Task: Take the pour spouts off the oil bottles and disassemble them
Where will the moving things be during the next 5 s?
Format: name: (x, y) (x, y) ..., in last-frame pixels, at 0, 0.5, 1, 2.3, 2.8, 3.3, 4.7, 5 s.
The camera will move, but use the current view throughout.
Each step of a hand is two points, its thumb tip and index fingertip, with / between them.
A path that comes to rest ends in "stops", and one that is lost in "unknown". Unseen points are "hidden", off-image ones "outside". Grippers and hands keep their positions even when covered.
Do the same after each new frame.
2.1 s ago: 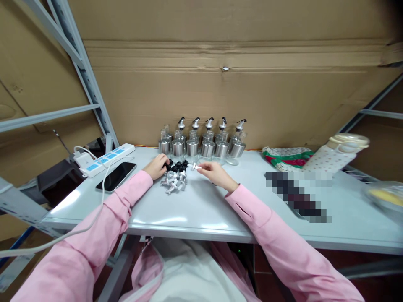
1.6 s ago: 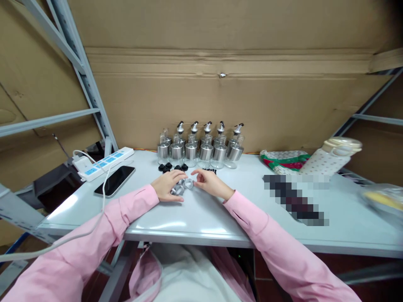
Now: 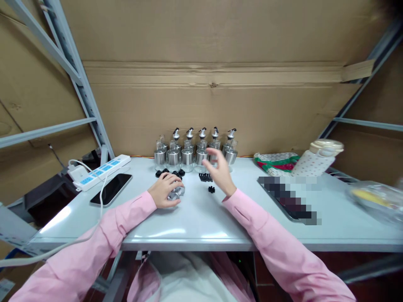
glass oil bottle with steel sleeve: (228, 148) (228, 148) (228, 148) (199, 203) (200, 205) (201, 206) (213, 174) (237, 159)
silver pour spout: (230, 134) (230, 134) (232, 135) (197, 169) (201, 169) (206, 165) (231, 155) (251, 142)
black spout lever: (233, 130) (233, 130) (234, 130) (197, 161) (202, 160) (207, 159) hidden hidden
left hand: (180, 201)/(183, 188) (201, 224)/(207, 222) unknown
right hand: (205, 160)/(206, 150) (229, 136)/(231, 136) (228, 140)/(234, 135) (202, 172)/(196, 171) (209, 167)/(197, 172) (215, 162)/(199, 173) (226, 149)/(229, 148) (243, 138)/(246, 139)

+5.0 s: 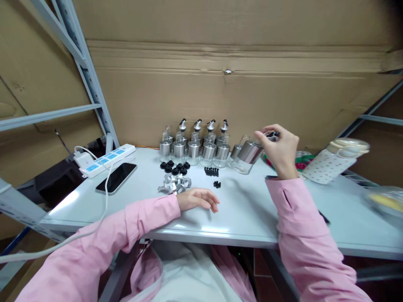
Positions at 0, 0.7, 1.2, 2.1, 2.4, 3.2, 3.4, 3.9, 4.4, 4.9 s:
glass oil bottle with steel sleeve: (249, 154) (241, 152) stops
silver pour spout: (271, 136) (255, 144) (254, 151) (217, 175) (205, 188) (202, 193) (202, 193) (202, 197) (202, 189) (203, 192)
black spout lever: hidden hidden hidden hidden hidden hidden hidden (210, 174) (220, 170) (224, 172)
left hand: (211, 208)/(218, 203) (209, 205)/(218, 203) (209, 205)/(218, 203) (211, 192)/(214, 189) (209, 196)/(212, 196) (215, 205)/(208, 205) (215, 204)/(209, 205) (215, 212)/(207, 205) (213, 196)/(211, 200) (212, 204)/(208, 191)
right hand: (257, 131)/(259, 133) (246, 144)/(252, 136) (241, 148)/(243, 147) (212, 172)/(212, 173) (204, 187)/(203, 188) (196, 188)/(205, 186) (199, 185)/(205, 186) (209, 171)/(209, 185) (218, 171)/(222, 171) (227, 170)/(223, 171)

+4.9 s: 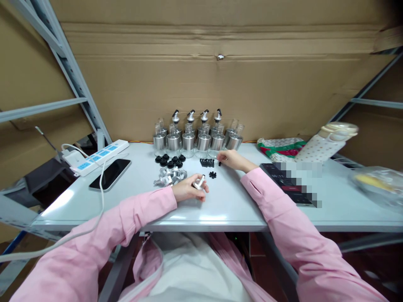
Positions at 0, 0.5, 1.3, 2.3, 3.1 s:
small black spout cap: (203, 177) (201, 173) hidden (213, 168) (213, 171)
left hand: (208, 195)/(204, 183) (208, 185)/(203, 182) (208, 186)/(206, 191) (209, 190)/(207, 190) (209, 190)/(208, 190)
right hand: (223, 161)/(218, 162) (216, 158)/(214, 157) (197, 172)/(202, 177) (212, 167)/(215, 169) (211, 170)/(213, 174)

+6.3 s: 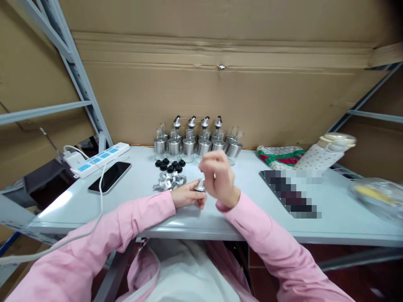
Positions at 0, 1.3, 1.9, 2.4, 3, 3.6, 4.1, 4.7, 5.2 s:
silver pour spout: hidden (200, 178) (195, 170) (191, 168) (194, 169) (192, 170) (190, 165) (187, 167) (183, 174)
black rubber stopper: hidden (197, 184) (190, 173) (186, 168) (189, 169) (185, 168) (177, 159) (168, 163) (168, 164)
right hand: (207, 172)/(200, 175) (202, 178)/(197, 173) (198, 169)/(196, 169) (194, 171)/(194, 167) (197, 164)/(202, 176) (195, 163)/(202, 177) (193, 167)/(194, 168) (192, 169)/(189, 167) (186, 174)/(186, 173)

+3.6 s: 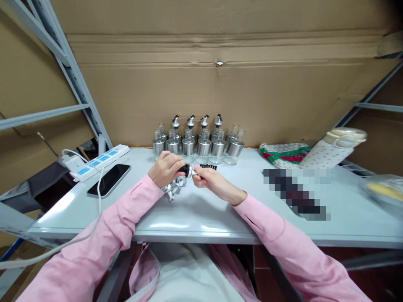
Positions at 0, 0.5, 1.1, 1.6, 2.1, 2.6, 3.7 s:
silver pour spout: (191, 172) (190, 166) (187, 169) (183, 175) hidden hidden hidden
black rubber stopper: (184, 169) (176, 161) (168, 165) (168, 166) hidden hidden hidden
left hand: (188, 174)/(184, 170) (172, 153)/(172, 162) (167, 162)/(169, 160) (167, 164)/(168, 164) (173, 188)/(177, 170) (179, 199)/(182, 174) unknown
right hand: (194, 165)/(202, 179) (193, 169)/(193, 170) (191, 171)/(189, 169) (185, 175)/(186, 175) (172, 202)/(173, 172) (177, 203)/(172, 179) unknown

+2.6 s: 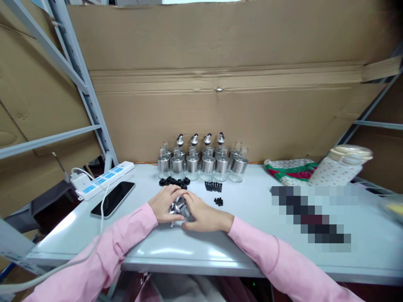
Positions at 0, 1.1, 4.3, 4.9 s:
glass oil bottle with steel sleeve: (221, 153) (221, 153) (235, 143) (201, 219)
silver pour spout: (221, 139) (221, 139) (272, 98) (204, 193)

